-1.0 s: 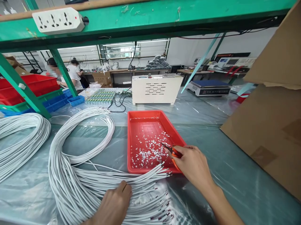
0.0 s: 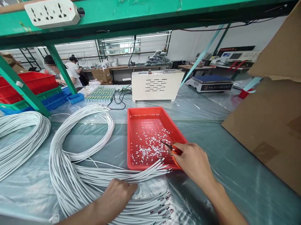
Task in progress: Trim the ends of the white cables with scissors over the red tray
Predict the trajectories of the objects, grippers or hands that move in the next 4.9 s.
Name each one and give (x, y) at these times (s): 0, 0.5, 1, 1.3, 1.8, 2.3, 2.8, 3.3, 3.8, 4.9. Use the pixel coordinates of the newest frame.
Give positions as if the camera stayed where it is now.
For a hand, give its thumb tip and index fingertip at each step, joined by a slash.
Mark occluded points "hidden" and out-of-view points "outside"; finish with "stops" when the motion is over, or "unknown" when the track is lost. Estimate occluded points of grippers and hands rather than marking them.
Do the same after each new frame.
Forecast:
orange-handled scissors: (174, 149) (174, 149) (175, 149) (175, 150) (174, 150) (173, 151) (172, 151) (170, 151) (172, 150) (167, 154)
bunch of white cables: (96, 184) (96, 184) (97, 184) (96, 182) (96, 186) (95, 192) (86, 187) (102, 140) hidden (116, 150)
right hand: (175, 150)/(176, 156) (175, 150)/(177, 157) (178, 150)/(180, 158) (174, 149)/(178, 156) (175, 149)/(177, 156) (171, 151)/(172, 153) (170, 152)/(171, 156) (169, 152)/(170, 155) (172, 150)/(174, 156) (169, 154)/(170, 160)

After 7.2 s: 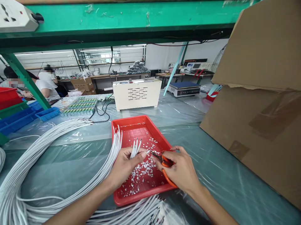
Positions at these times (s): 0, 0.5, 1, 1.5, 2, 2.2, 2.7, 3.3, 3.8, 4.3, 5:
orange-handled scissors: (165, 162) (165, 164) (166, 165) (162, 167) (162, 167) (162, 169) (167, 172) (172, 169) (171, 165) (172, 167) (168, 169)
bunch of white cables: (127, 162) (129, 164) (127, 163) (129, 166) (129, 166) (129, 168) (130, 165) (131, 168) (135, 172) (135, 171) (127, 163)
left hand: (147, 153)/(150, 154) (151, 157)/(155, 163) (152, 160)/(153, 164) (147, 158)/(150, 163) (145, 160)/(149, 163) (144, 160)/(148, 161) (148, 163)/(155, 166) (154, 174)/(159, 176) (149, 167)/(156, 166) (151, 166)/(158, 177) (147, 154)/(149, 160)
right hand: (157, 158)/(171, 169) (157, 162)/(173, 171) (159, 162)/(171, 172) (152, 164)/(171, 174) (153, 163)/(171, 175) (151, 168)/(169, 176) (162, 168)/(157, 168) (159, 174)/(164, 180) (157, 162)/(159, 170) (157, 165)/(153, 165) (152, 164)/(152, 168)

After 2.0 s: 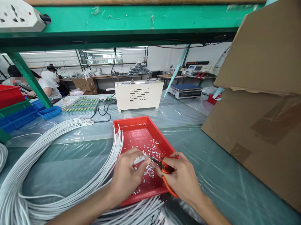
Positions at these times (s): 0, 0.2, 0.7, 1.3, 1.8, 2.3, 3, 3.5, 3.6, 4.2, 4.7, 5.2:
orange-handled scissors: (164, 167) (164, 170) (169, 173) (174, 170) (173, 166) (175, 168) (170, 170) (171, 163) (176, 167) (172, 164) (168, 162) (171, 166)
bunch of white cables: (131, 166) (131, 168) (132, 165) (133, 167) (137, 172) (137, 171) (130, 163) (132, 163) (132, 165) (136, 171) (138, 171) (137, 168)
left hand: (147, 160)/(151, 163) (146, 160)/(150, 162) (150, 163)/(157, 167) (156, 175)/(162, 177) (151, 167)/(159, 166) (154, 167)/(160, 178) (150, 154)/(151, 160) (154, 157)/(155, 165) (156, 159)/(156, 167) (160, 170)/(163, 176) (161, 169)/(159, 158) (155, 161)/(155, 156)
right hand: (155, 164)/(173, 176) (153, 169)/(171, 177) (164, 169)/(160, 169) (161, 174)/(166, 181) (159, 163)/(161, 170) (159, 165)/(155, 165) (154, 165)/(154, 169) (161, 159)/(166, 166) (161, 160)/(162, 162) (159, 163)/(162, 170) (156, 159)/(160, 170) (162, 162)/(171, 170)

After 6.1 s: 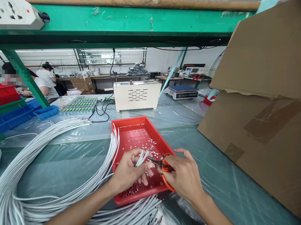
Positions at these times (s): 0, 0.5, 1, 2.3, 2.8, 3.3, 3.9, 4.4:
orange-handled scissors: (164, 166) (170, 166) (172, 166) (169, 164) (165, 166) (165, 166) (165, 166) (169, 163)
left hand: (155, 164)/(152, 158) (152, 158)/(150, 156) (154, 163)/(159, 171) (157, 171)/(157, 157) (156, 168)/(156, 156) (156, 170)/(152, 161) (157, 171)/(155, 160) (155, 168)/(154, 158)
right hand: (160, 163)/(169, 172) (158, 160)/(161, 164) (156, 163)/(154, 162) (164, 162)/(168, 167) (161, 164)/(170, 173) (161, 164)/(170, 173) (162, 162)/(168, 172) (167, 160)/(170, 165)

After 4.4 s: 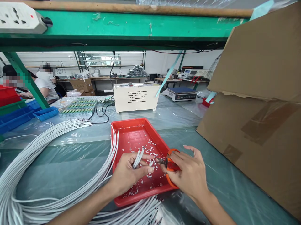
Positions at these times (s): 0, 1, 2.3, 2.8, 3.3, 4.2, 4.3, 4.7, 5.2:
orange-handled scissors: (169, 164) (170, 166) (183, 162) (167, 187) (172, 166) (171, 169) (171, 170) (175, 165) (166, 166)
bunch of white cables: (132, 168) (130, 168) (143, 206) (127, 180) (130, 166) (132, 168) (132, 170) (135, 171) (128, 167)
left hand: (155, 169)/(154, 159) (152, 165)/(151, 154) (165, 221)/(166, 210) (145, 172)/(143, 176) (149, 166)/(147, 163) (156, 169)/(157, 165) (157, 170)/(158, 166) (157, 167)/(161, 175) (150, 160)/(153, 168)
right hand: (167, 161)/(170, 166) (166, 161)/(172, 173) (167, 155)/(172, 165) (152, 189)/(170, 194) (157, 162)/(156, 165) (153, 169)/(152, 164) (153, 169)/(152, 165) (159, 162)/(157, 168) (158, 164)/(169, 170)

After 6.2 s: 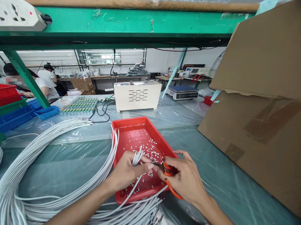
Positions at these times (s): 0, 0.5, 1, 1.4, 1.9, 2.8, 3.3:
bunch of white cables: (132, 167) (131, 170) (130, 167) (131, 170) (135, 174) (137, 174) (133, 171)
left hand: (155, 166)/(158, 172) (150, 165)/(154, 172) (151, 167)/(149, 170) (146, 165)/(149, 171) (145, 168)/(149, 171) (151, 170)/(153, 174) (156, 167)/(160, 170)
right hand: (159, 168)/(175, 175) (157, 170)/(172, 178) (156, 169)/(171, 178) (151, 173)/(164, 180) (152, 173)/(153, 165) (155, 169)/(159, 172) (155, 168)/(153, 160)

